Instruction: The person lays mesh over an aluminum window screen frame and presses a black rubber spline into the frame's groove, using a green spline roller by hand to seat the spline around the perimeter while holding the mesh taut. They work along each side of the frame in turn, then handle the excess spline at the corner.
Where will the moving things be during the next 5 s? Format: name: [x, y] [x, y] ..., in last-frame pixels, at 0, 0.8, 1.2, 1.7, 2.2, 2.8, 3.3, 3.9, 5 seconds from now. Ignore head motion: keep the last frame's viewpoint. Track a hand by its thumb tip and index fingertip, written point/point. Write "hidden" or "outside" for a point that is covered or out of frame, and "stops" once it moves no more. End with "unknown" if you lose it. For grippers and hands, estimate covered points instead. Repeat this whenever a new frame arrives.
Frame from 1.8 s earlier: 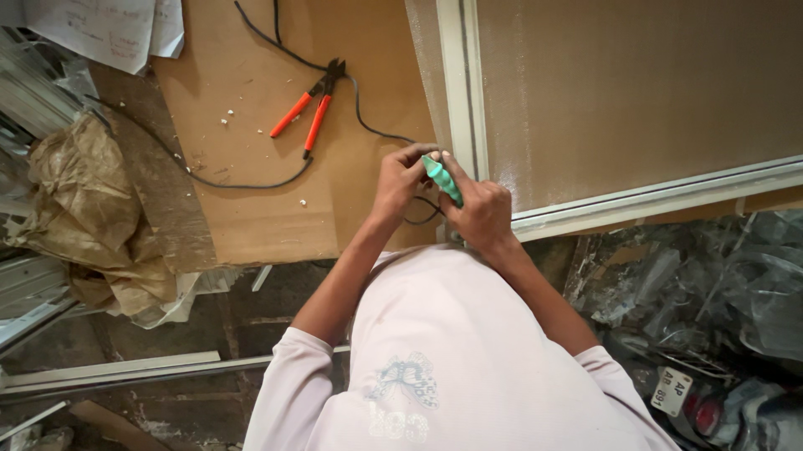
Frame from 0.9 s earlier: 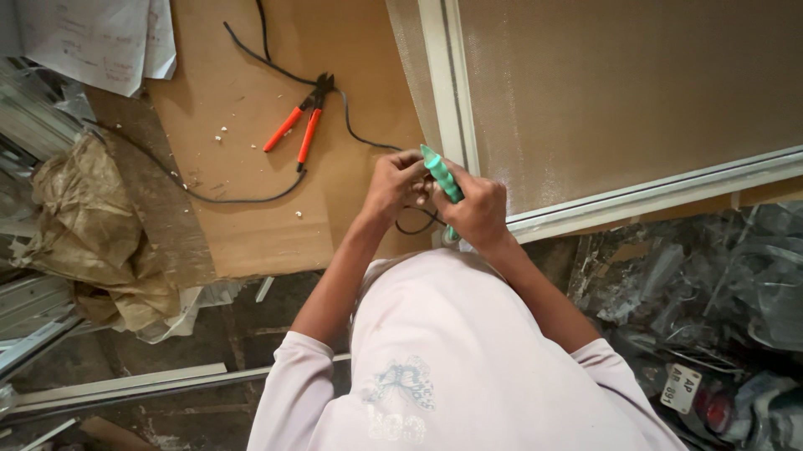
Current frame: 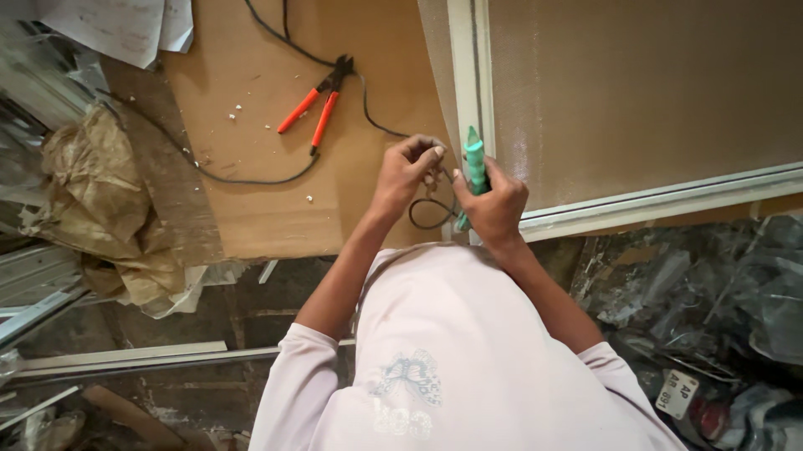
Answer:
green spline roller: [474, 175] [471, 176] [460, 182] [460, 186] [464, 184] [465, 181] [473, 179] [467, 178] [547, 204]
left hand: [439, 150]/[443, 151] [451, 154]/[460, 148] [445, 154]/[455, 150] [450, 155]/[455, 155] [447, 155]/[455, 156] [448, 155]/[455, 151] [449, 155]/[454, 151] [447, 148]/[446, 145] [402, 149]/[399, 143]
right hand: [457, 172]/[473, 162] [455, 174]/[469, 147] [454, 185]/[460, 153] [457, 186]/[463, 153] [455, 183]/[464, 150] [456, 181]/[464, 149] [461, 179]/[469, 152] [454, 179]/[462, 145] [534, 200]/[541, 180]

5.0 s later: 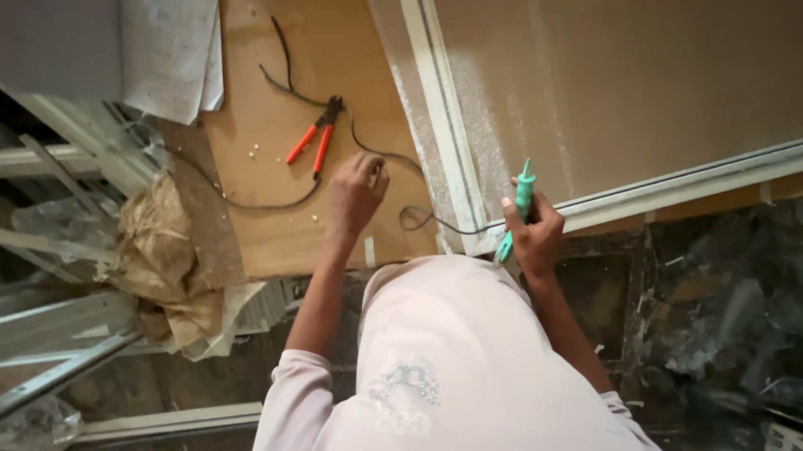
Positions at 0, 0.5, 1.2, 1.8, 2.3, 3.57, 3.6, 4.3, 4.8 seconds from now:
green spline roller: [522, 204] [531, 258] [516, 239] [529, 195] [525, 200] [503, 271] [497, 275] [521, 265] [512, 267]
long black rubber spline: [386, 154] [424, 176] [389, 238] [349, 242] [357, 251] [393, 186] [392, 187] [368, 196] [365, 197]
left hand: [384, 169]/[380, 164] [434, 216]/[425, 220] [438, 272]/[435, 269] [405, 240]/[398, 223] [458, 211]/[440, 203] [468, 189]/[463, 185] [469, 184]/[465, 180] [481, 170]/[479, 166] [478, 172]/[479, 168]
right hand: [507, 201]/[513, 184] [519, 292]/[521, 242] [509, 240]/[511, 228] [497, 218]/[520, 222] [495, 223]/[518, 227] [512, 254]/[511, 249] [509, 255]/[510, 251] [493, 255]/[502, 261] [493, 258]/[507, 267]

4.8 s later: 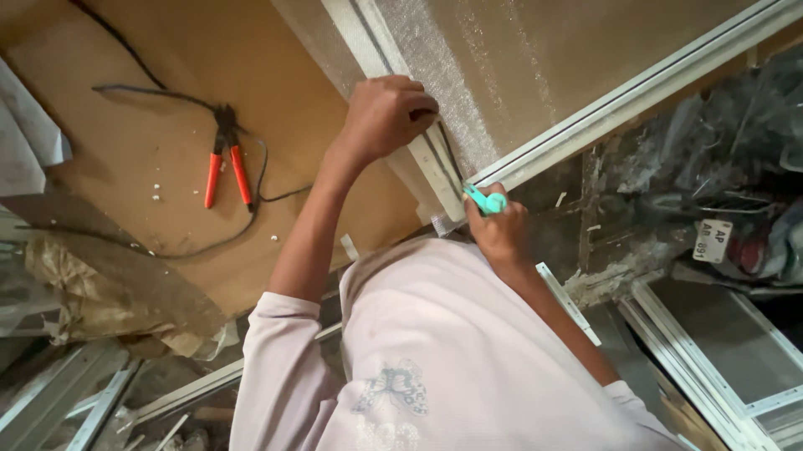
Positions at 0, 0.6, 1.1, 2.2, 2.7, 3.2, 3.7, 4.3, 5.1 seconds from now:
green spline roller: [488, 202] [476, 156] [485, 153] [500, 100] [488, 87] [491, 154] [476, 145] [499, 144] [538, 187]
long black rubber spline: [309, 188] [298, 190] [296, 187] [318, 172] [318, 168] [324, 132] [320, 127] [314, 126] [326, 193]
left hand: [433, 116]/[431, 110] [427, 114]/[430, 111] [429, 108]/[432, 101] [388, 192]/[385, 171] [378, 193]/[384, 169] [421, 70]/[420, 61] [420, 74]/[414, 69] [417, 65]/[418, 61] [317, 205]/[315, 194]
right hand: [467, 197]/[483, 201] [453, 167]/[470, 170] [461, 164]/[477, 171] [462, 131]/[477, 130] [453, 118]/[473, 120] [462, 163]/[477, 161] [451, 144]/[469, 149] [470, 171]/[491, 174] [513, 173]/[505, 155]

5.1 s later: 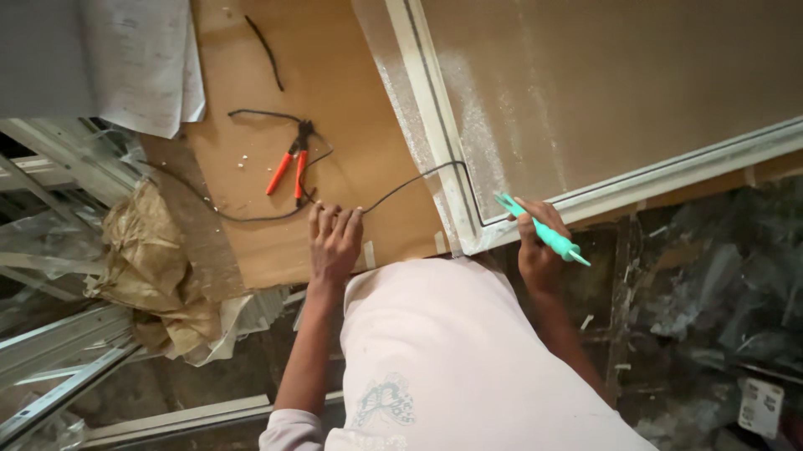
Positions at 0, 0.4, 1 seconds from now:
green spline roller: [541, 229] [497, 212] [475, 177]
long black rubber spline: [365, 210] [335, 192] [361, 168]
left hand: [355, 219]/[357, 208] [331, 197]/[323, 184] [354, 176]/[351, 174]
right hand: [521, 211]/[517, 200] [482, 208]/[483, 207] [480, 171]/[461, 171]

